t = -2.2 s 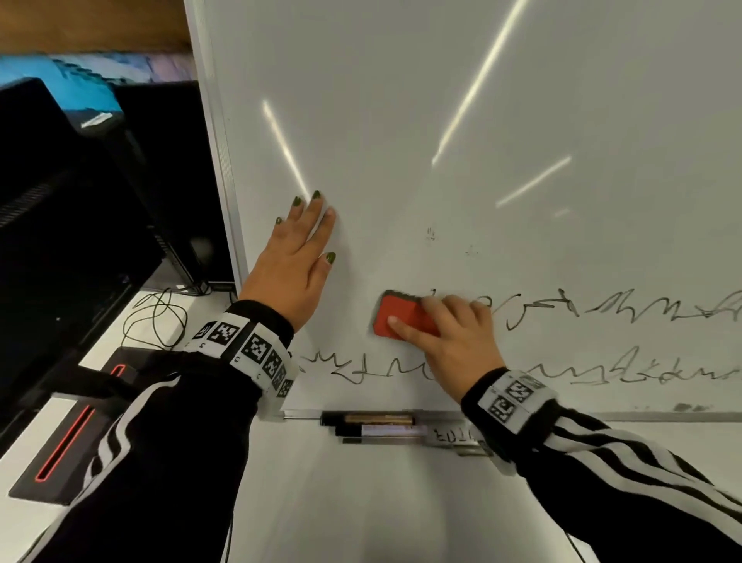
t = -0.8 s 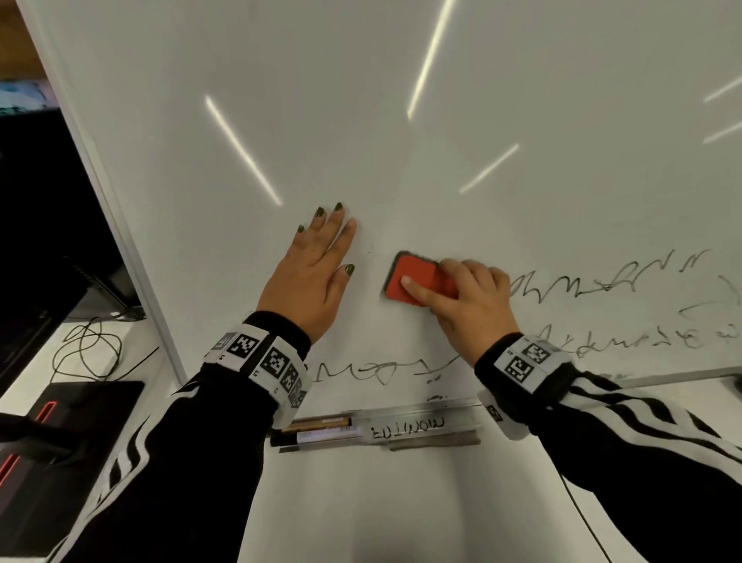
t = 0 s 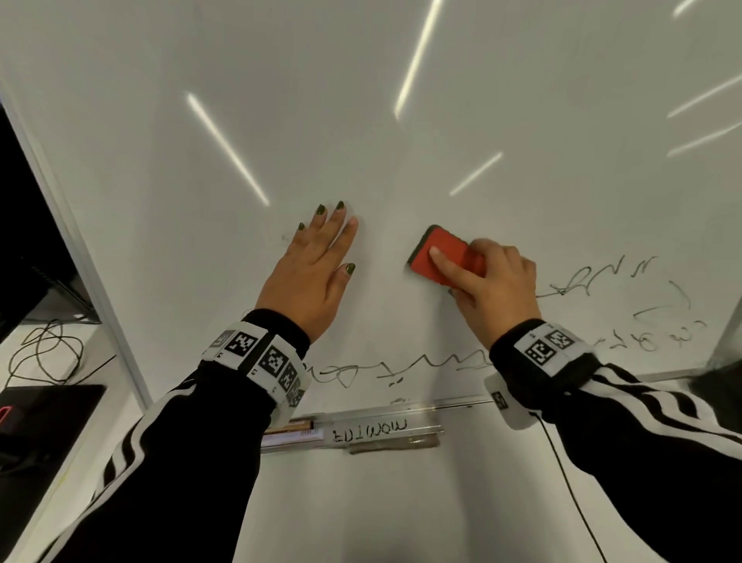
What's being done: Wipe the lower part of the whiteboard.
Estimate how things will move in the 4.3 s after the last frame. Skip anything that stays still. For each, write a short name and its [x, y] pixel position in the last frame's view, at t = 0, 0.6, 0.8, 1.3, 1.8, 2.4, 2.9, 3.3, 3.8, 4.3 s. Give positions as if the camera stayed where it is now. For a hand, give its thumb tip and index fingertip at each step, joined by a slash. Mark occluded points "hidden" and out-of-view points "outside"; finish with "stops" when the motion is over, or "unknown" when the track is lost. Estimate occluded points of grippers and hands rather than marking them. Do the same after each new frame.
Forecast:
red whiteboard eraser: [453, 261] [490, 291] [498, 273] [540, 257] [558, 264] [605, 284] [589, 276] [628, 269] [699, 273] [702, 291]
left hand: [345, 262]/[349, 215] [387, 257]/[393, 213] [387, 259]/[393, 213] [401, 262]/[403, 215] [450, 259]/[455, 213] [485, 255]/[487, 210] [496, 263]/[499, 219] [504, 268]/[501, 225] [516, 269]/[515, 227] [534, 269]/[536, 229]
right hand: [455, 290]/[439, 247] [477, 319]/[492, 260] [484, 302]/[500, 244] [521, 284]/[557, 223] [542, 294]/[569, 233] [584, 305]/[620, 247] [568, 299]/[604, 246] [601, 281]/[650, 232] [672, 275]/outside [674, 301]/[731, 265]

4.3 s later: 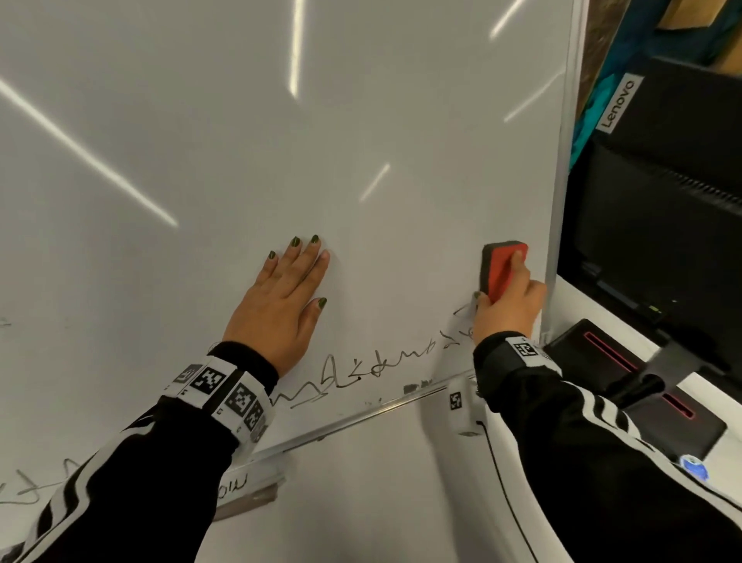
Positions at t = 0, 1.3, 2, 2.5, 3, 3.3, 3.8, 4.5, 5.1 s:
red whiteboard eraser: [502, 281] [498, 341] [491, 312] [497, 342] [483, 322] [428, 337] [417, 358] [401, 339] [395, 381]
left hand: [319, 296]/[321, 251] [327, 299]/[330, 252] [327, 300]/[330, 252] [318, 304]/[321, 257] [298, 313]/[300, 263] [301, 314]/[302, 267] [270, 314]/[268, 264] [240, 320]/[237, 268] [239, 321]/[235, 268]
right hand: [483, 295]/[519, 253] [492, 331]/[533, 336] [483, 305]/[530, 304] [479, 335]/[536, 320] [476, 341]/[484, 286] [430, 356]/[431, 303] [436, 376]/[402, 338] [419, 347]/[374, 330] [409, 378]/[365, 380]

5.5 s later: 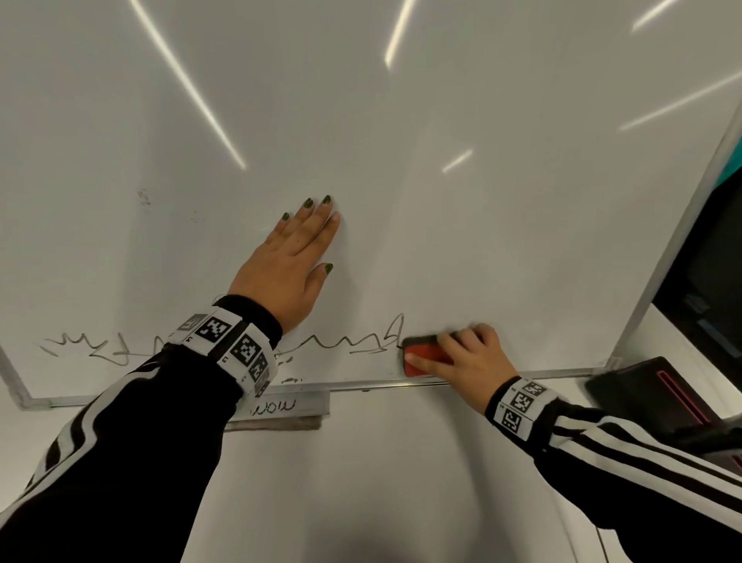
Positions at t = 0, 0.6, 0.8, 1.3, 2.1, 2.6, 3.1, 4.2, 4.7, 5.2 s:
red whiteboard eraser: [438, 355] [436, 345] [449, 335] [441, 356] [406, 338] [422, 343] [387, 347] [308, 343] [254, 334] [239, 348]
left hand: [325, 262]/[333, 213] [294, 255]/[297, 203] [281, 259]/[283, 205] [282, 265]/[286, 211] [243, 270]/[251, 216] [224, 272]/[237, 220] [198, 270]/[212, 215] [136, 265]/[144, 211] [123, 265]/[145, 214] [128, 265]/[140, 213]
right hand: [451, 351]/[411, 342] [443, 346]/[408, 337] [461, 341]/[423, 322] [448, 354]/[411, 346] [416, 340]/[378, 327] [433, 346]/[394, 332] [402, 363]/[356, 338] [319, 359]/[271, 334] [266, 346]/[221, 322] [249, 362]/[206, 340]

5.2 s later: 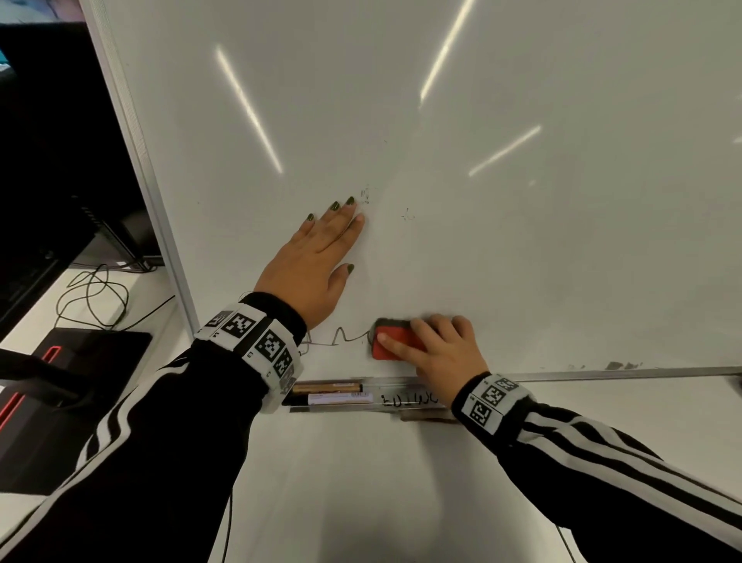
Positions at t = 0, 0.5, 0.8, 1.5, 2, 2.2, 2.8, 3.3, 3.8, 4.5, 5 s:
red whiteboard eraser: [413, 340] [396, 360] [383, 341] [390, 344] [347, 345] [358, 328] [311, 360] [335, 352] [281, 339] [301, 325] [247, 345]
left hand: [344, 261]/[356, 211] [300, 261]/[307, 206] [299, 262]/[308, 207] [268, 254]/[276, 206] [247, 260]/[257, 208] [236, 264]/[242, 213] [228, 271]/[235, 220] [225, 273]/[233, 222] [208, 280]/[224, 233] [207, 283]/[222, 235] [207, 287]/[220, 236]
right hand: [420, 354]/[385, 332] [401, 374]/[366, 357] [389, 352]/[356, 331] [393, 360]/[362, 338] [351, 362]/[319, 337] [370, 342]/[332, 315] [306, 377]/[285, 362] [334, 370]/[309, 359] [281, 359]/[257, 339] [306, 339]/[278, 325] [243, 350]/[227, 344]

